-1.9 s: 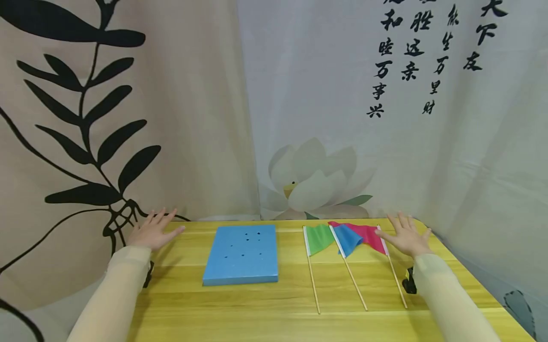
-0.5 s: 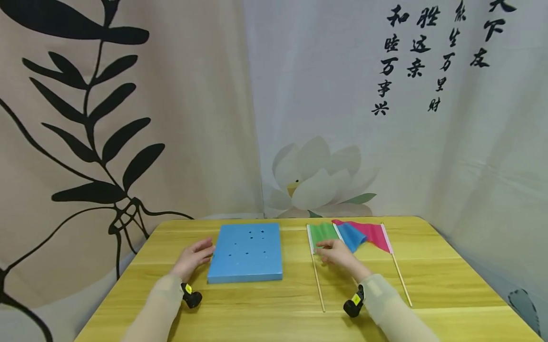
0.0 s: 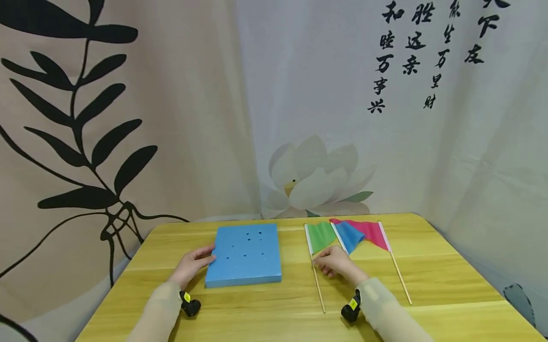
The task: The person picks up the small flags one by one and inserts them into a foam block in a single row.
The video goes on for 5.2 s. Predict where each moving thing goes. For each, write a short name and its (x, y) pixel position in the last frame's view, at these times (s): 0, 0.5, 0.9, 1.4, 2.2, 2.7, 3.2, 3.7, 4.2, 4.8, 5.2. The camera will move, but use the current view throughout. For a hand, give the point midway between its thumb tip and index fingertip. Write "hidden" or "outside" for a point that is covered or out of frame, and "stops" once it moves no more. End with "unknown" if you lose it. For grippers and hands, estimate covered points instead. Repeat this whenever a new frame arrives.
green pennant flag on a stick: (317, 237) (315, 238) (315, 239) (318, 235) (318, 235) (310, 217) (317, 182) (314, 173) (300, 171) (281, 180) (271, 184)
right hand: (309, 263) (309, 270) (312, 270) (313, 265) (310, 259) (304, 239) (295, 218) (284, 211) (266, 210) (249, 217) (239, 219)

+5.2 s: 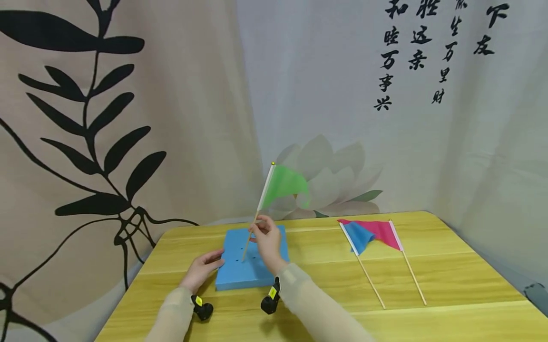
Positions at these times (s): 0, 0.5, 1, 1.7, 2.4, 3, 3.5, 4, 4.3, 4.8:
green pennant flag on a stick: (278, 185) (268, 188) (256, 191) (254, 199) stops
right hand: (247, 221) (240, 221) (235, 226) (237, 230) (311, 236) (360, 259) (359, 266) (359, 270) (361, 270) (353, 263)

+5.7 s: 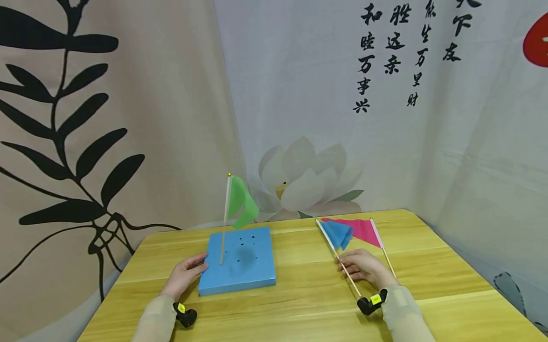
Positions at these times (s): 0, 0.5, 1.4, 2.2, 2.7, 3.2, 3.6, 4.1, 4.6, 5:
blue pennant flag on a stick: (336, 235) (335, 218) (357, 193) (335, 184) (300, 185) (278, 189) (270, 190) (260, 196) (255, 201) (256, 201)
right hand: (331, 259) (332, 243) (329, 222) (291, 212) (262, 217) (246, 226) (241, 228) (236, 232) stops

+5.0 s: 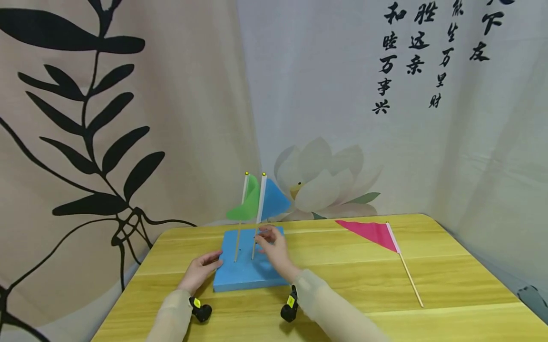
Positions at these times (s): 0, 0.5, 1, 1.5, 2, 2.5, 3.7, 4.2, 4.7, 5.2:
pink pennant flag on a stick: (382, 235) (382, 235) (382, 235) (382, 235) (383, 235) (379, 234) (376, 205) (368, 197) (361, 191) (346, 183)
right hand: (253, 233) (302, 236) (369, 240) (400, 254) (398, 265) (399, 264) (364, 236) (354, 231) (337, 227) (313, 221)

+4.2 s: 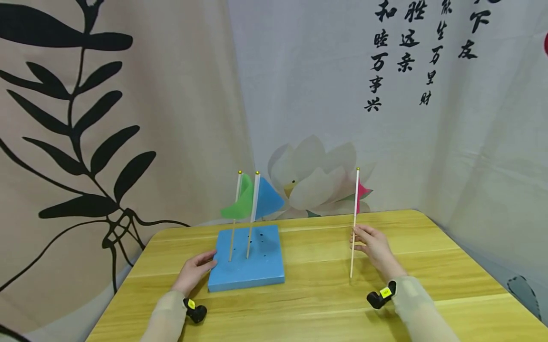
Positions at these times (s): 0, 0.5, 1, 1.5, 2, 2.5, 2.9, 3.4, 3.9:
pink pennant flag on a stick: (360, 195) (354, 188) (340, 180) (315, 189) (303, 188) (293, 191) (289, 193) (285, 196) (281, 199)
right hand: (347, 228) (331, 224) (307, 219) (285, 217) (273, 219) (268, 222) (266, 223) (262, 229) (262, 233)

